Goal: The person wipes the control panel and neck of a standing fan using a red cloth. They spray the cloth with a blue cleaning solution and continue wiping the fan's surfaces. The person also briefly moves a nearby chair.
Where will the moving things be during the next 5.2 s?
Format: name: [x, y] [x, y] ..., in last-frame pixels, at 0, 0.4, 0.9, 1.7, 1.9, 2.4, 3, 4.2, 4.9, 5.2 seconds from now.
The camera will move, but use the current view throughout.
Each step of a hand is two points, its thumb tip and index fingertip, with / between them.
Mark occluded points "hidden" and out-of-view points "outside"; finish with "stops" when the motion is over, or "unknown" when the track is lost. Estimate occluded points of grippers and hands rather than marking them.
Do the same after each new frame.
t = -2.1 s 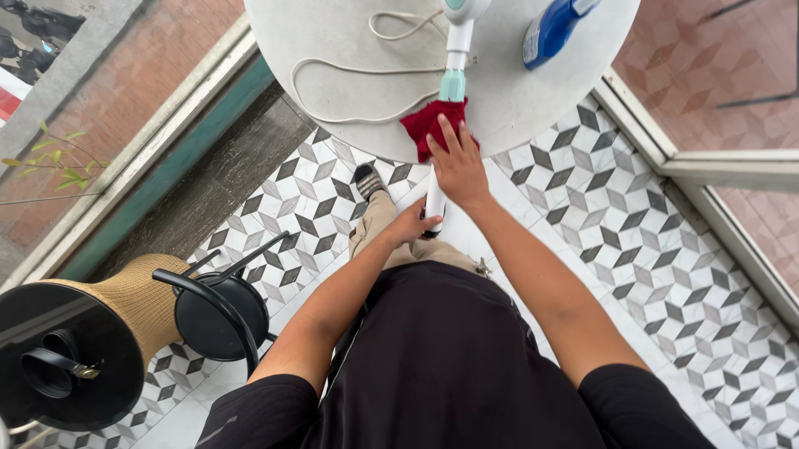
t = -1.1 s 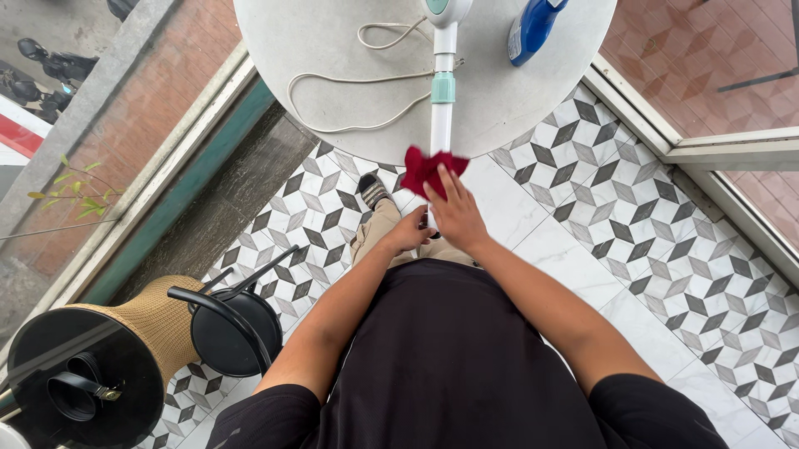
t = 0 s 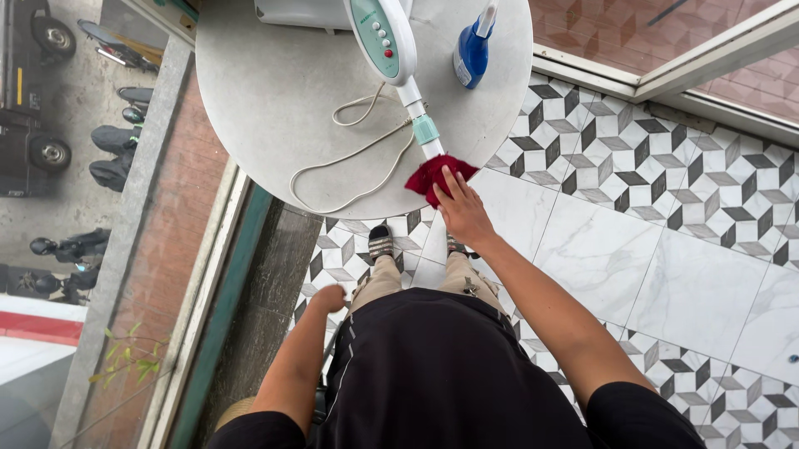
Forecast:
red cloth: [438, 176] [434, 169] [422, 158] [410, 155] [418, 156] [425, 165] [437, 162] [419, 126] stops
white and teal standing fan: [380, 37] [380, 37] [380, 37] [380, 37] [380, 37] [380, 37] [364, 10] outside stops
left hand: [350, 301]/[349, 293] [311, 368]/[313, 368] [283, 380]/[284, 381] [265, 302]/[264, 303] [253, 281]/[251, 282] [264, 220]/[263, 216] [406, 127]/[424, 99] [398, 119]/[412, 99] stops
right hand: [440, 208]/[436, 185] [434, 205]/[434, 177] [417, 189]/[418, 160] [403, 162]/[425, 141] [401, 165]/[430, 144] [409, 177]/[435, 153] [426, 177]/[452, 159] [401, 141]/[426, 126] [400, 136]/[425, 124] [401, 135]/[426, 122]

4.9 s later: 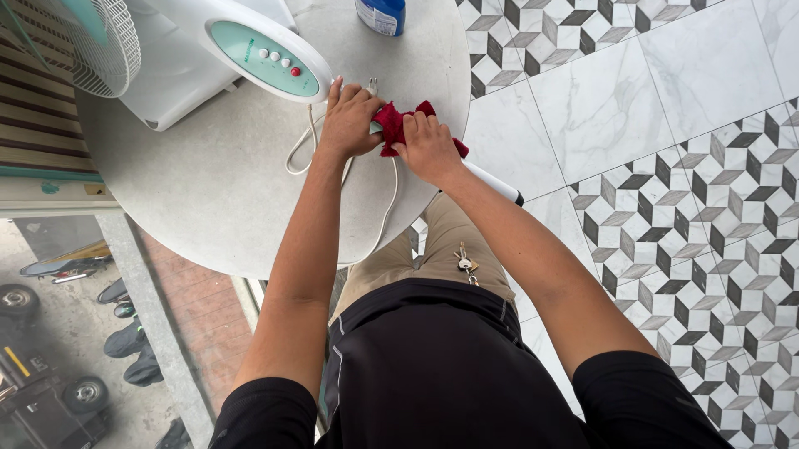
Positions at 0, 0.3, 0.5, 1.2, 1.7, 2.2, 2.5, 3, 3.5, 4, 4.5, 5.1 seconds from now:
red cloth: [403, 127] [402, 129] [405, 127] [442, 162] [400, 145] [400, 142] [421, 159] [391, 145] [462, 206] [410, 165] [411, 167] [450, 200]
left hand: [379, 139]/[383, 110] [383, 136]/[384, 111] [382, 138]/[382, 109] [388, 147]/[383, 119] [376, 137]/[379, 126] [370, 139]/[379, 124] [379, 139]/[378, 126] [366, 136]/[375, 123] [377, 132]/[377, 133] stops
right hand: [395, 150]/[409, 122] [395, 148]/[409, 119] [395, 154]/[409, 123] [436, 182]/[449, 149] [397, 167]/[407, 138] [390, 166]/[404, 134] [411, 181]/[425, 151] [376, 170]/[389, 138] [457, 222]/[474, 195] [406, 187]/[419, 158] [406, 188]/[421, 160] [445, 216]/[463, 190]

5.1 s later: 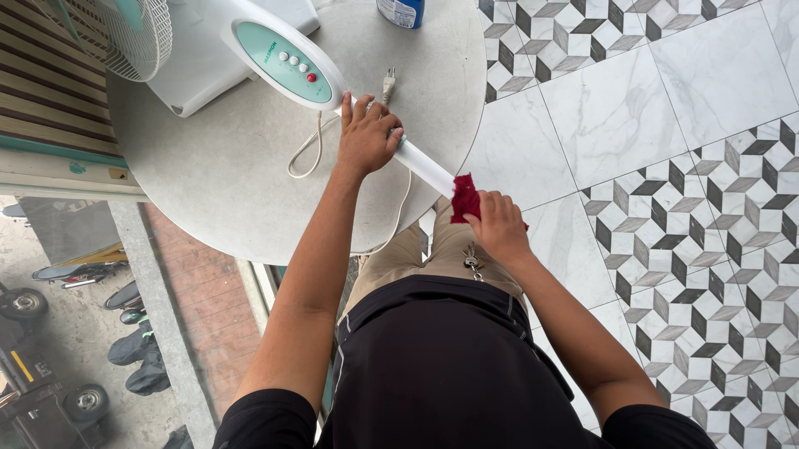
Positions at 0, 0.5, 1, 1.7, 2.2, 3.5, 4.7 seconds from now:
red cloth: [468, 201] [462, 209] [482, 214] [479, 216] [412, 160] [447, 205] [405, 173]
right hand: [463, 216]/[481, 192] [454, 191]/[456, 198] [479, 231]/[497, 203] [482, 235]/[487, 216] [405, 185]/[420, 146] [447, 213]/[465, 191] [402, 177]/[417, 152]

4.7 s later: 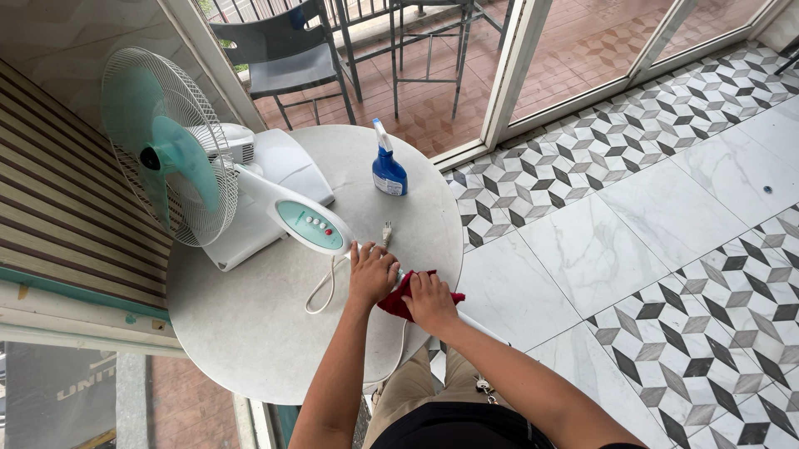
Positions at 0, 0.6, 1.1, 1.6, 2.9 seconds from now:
red cloth: [407, 297] [432, 311] [417, 301] [410, 296] [422, 308]
right hand: [405, 300]/[414, 278] [432, 316]/[443, 293] [416, 306]/[426, 283] [410, 299]/[419, 277] [421, 310]/[429, 287]

